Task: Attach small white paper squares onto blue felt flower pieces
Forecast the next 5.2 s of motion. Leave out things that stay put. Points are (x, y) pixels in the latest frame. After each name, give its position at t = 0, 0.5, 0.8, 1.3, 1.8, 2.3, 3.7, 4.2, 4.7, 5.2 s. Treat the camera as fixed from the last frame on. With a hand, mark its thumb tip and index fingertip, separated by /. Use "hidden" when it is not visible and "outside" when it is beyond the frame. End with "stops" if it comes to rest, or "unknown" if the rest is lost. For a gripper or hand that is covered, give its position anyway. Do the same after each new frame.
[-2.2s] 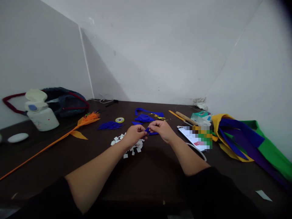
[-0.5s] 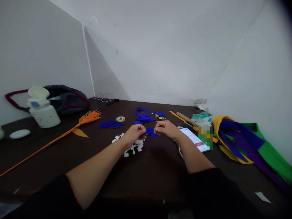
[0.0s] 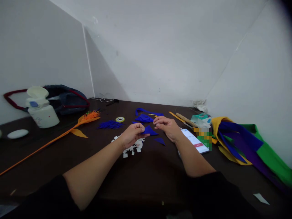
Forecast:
blue felt petal piece: (149, 130) (149, 126) (145, 126) stops
left hand: (146, 130)/(143, 130) (143, 123)/(144, 131) (144, 124)/(145, 128) (143, 123)/(140, 126) (145, 124)/(142, 128) (144, 123)/(141, 125) (145, 124)/(144, 125) (146, 126)/(146, 126) (146, 128)/(144, 132) (146, 129)/(144, 132)
right hand: (157, 125)/(155, 124) (153, 125)/(151, 124) (148, 131)/(144, 132) (152, 125)/(149, 122) (148, 127)/(147, 127) (151, 125)/(149, 124) (148, 128)/(146, 127) (148, 128)/(148, 126) (149, 128)/(148, 127) (149, 127)/(146, 127)

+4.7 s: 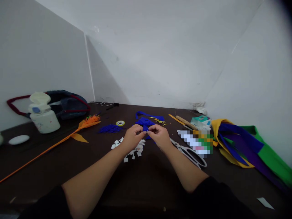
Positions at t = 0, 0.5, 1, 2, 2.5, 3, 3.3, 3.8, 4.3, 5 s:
left hand: (146, 132)/(144, 136) (146, 133)/(144, 135) (146, 131)/(146, 132) (146, 132)/(148, 133) (146, 134)/(148, 136) (147, 134)/(148, 137) (148, 134)/(148, 137) (146, 131)/(142, 137) (142, 126)/(143, 129) (145, 132)/(144, 135)

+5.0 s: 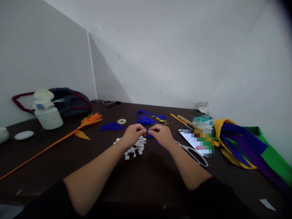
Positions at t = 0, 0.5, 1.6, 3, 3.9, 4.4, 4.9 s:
right hand: (151, 131)/(150, 131) (149, 132)/(146, 131) (149, 133)/(148, 134) (148, 135)/(146, 136) (149, 134)/(147, 135) (148, 134)/(147, 134) (147, 132)/(145, 127)

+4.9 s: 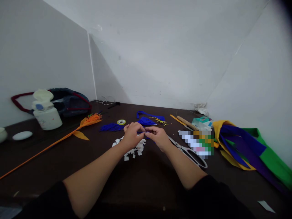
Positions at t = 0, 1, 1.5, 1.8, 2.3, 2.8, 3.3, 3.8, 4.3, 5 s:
left hand: (144, 134)/(144, 133) (147, 135)/(145, 136) (149, 133)/(146, 137) (150, 134)/(148, 138) (150, 134)/(147, 137) (149, 135)/(147, 137) (149, 133)/(148, 138) (151, 134)/(150, 139) stops
right hand: (147, 134)/(145, 128) (150, 130)/(149, 134) (149, 132)/(147, 130) (149, 131)/(151, 133) (149, 129)/(153, 132) (148, 129)/(152, 133) (153, 125)/(148, 129) (148, 128)/(153, 133) (149, 131)/(150, 132) (149, 130)/(150, 133)

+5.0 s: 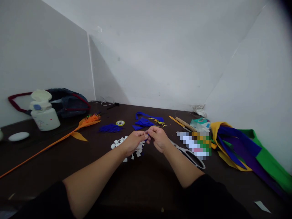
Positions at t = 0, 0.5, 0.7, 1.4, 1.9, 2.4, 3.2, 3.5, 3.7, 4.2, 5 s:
smartphone: (194, 144) (194, 144) (194, 144) (194, 144) (194, 144) (194, 144) (194, 144) (194, 144) (194, 144) (191, 143) (188, 140)
left hand: (149, 135)/(149, 140) (149, 136)/(149, 141) (149, 135)/(149, 140) (150, 139)/(150, 144) (149, 139)/(147, 143) (150, 141)/(144, 141) (148, 144)/(142, 141) (148, 137)/(148, 140) (148, 137)/(147, 141) (146, 135)/(147, 139) (146, 134)/(146, 139)
right hand: (148, 131)/(149, 134) (150, 129)/(152, 133) (150, 130)/(150, 132) (148, 130)/(156, 135) (149, 128)/(155, 135) (148, 129)/(155, 136) (148, 129)/(154, 136) (148, 129)/(154, 136) (151, 126)/(152, 132) (190, 148)/(193, 136) (185, 142)/(186, 131)

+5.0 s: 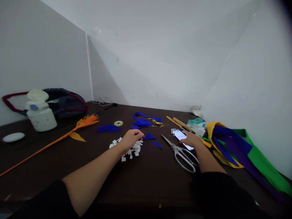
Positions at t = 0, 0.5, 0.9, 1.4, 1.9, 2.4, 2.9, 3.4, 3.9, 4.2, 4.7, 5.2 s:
right hand: (182, 141)/(183, 131) (149, 128)/(147, 128) (143, 128)/(145, 132) (144, 127)/(151, 134) (147, 126)/(151, 134) (146, 127)/(150, 134) (145, 127)/(150, 135) (147, 127)/(151, 134) (148, 126)/(147, 132) (145, 129)/(146, 133) (145, 128)/(148, 135) (148, 126)/(151, 134)

